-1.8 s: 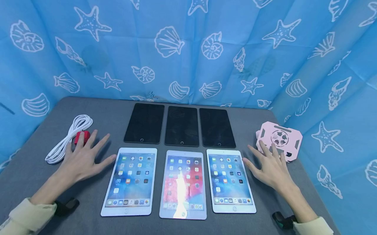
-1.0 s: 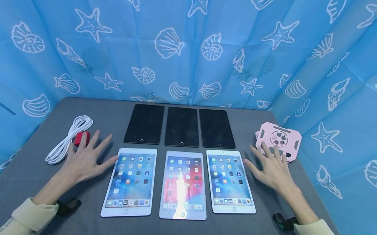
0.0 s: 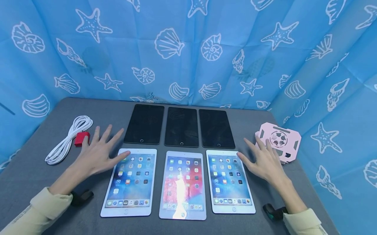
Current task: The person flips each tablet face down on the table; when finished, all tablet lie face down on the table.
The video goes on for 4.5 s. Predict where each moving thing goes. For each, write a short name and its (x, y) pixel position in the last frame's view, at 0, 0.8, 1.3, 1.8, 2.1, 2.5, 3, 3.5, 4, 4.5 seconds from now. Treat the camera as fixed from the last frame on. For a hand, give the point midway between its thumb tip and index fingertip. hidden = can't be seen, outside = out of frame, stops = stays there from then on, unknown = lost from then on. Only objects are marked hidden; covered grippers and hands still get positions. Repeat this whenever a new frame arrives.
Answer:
left hand: (129, 142) (163, 128) (187, 123) unknown
right hand: (245, 147) (234, 131) (229, 128) (226, 128) (227, 130) (228, 135) (229, 138) (231, 138) (231, 136) (232, 131)

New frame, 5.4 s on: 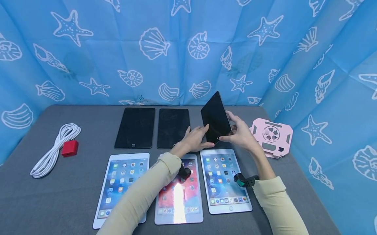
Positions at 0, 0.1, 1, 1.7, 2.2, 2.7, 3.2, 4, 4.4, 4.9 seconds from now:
black tablet with gray back: (216, 118) (215, 118) (200, 115) (197, 119) (200, 122) (205, 126) (209, 127) stops
left hand: (215, 134) (215, 133) (206, 116) (195, 120) (195, 125) (199, 129) (203, 133) stops
right hand: (225, 124) (224, 124) (207, 129) (207, 137) (212, 138) (219, 139) (224, 138) stops

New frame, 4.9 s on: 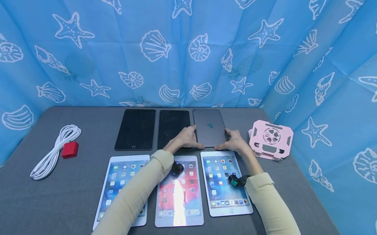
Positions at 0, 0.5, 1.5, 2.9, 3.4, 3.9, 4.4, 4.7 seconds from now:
black tablet with gray back: (174, 129) (174, 129) (174, 129) (175, 129) (175, 127) (176, 125) (176, 123) (178, 120)
left hand: (203, 135) (205, 135) (167, 131) (167, 138) (167, 137) (168, 136) (170, 135) (173, 135)
right hand: (225, 138) (220, 136) (195, 131) (191, 140) (187, 134) (190, 131) (188, 128) (189, 126)

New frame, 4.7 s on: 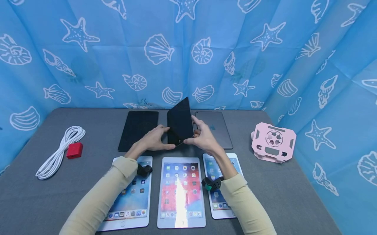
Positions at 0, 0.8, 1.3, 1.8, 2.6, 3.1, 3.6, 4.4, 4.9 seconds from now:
black tablet with gray back: (180, 122) (186, 120) (188, 119) (187, 119) (180, 119) (175, 121) (173, 123) (176, 127) (177, 128)
left hand: (175, 136) (185, 136) (189, 136) (190, 122) (181, 120) (173, 123) (169, 126) (168, 132) (167, 135)
right hand: (192, 128) (193, 125) (194, 124) (192, 124) (184, 134) (183, 138) (183, 139) (188, 140) (190, 140)

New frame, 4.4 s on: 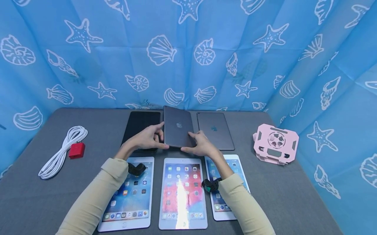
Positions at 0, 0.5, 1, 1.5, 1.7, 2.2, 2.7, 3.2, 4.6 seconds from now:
left hand: (170, 133) (169, 136) (168, 138) (169, 138) (170, 138) (170, 139) (170, 139) (163, 136) (130, 140)
right hand: (189, 140) (192, 140) (193, 141) (193, 141) (194, 142) (191, 142) (188, 140) (178, 135) (158, 143)

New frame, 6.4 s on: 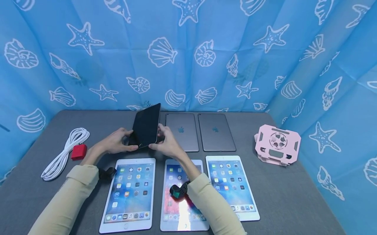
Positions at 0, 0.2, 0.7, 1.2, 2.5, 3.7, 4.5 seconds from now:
black tablet with gray back: (145, 127) (148, 125) (154, 123) (158, 121) (154, 122) (146, 125) (145, 127)
left hand: (139, 138) (142, 138) (150, 138) (157, 138) (152, 121) (139, 128) (136, 131)
right hand: (155, 134) (157, 132) (161, 128) (162, 126) (155, 132) (158, 144) (159, 145)

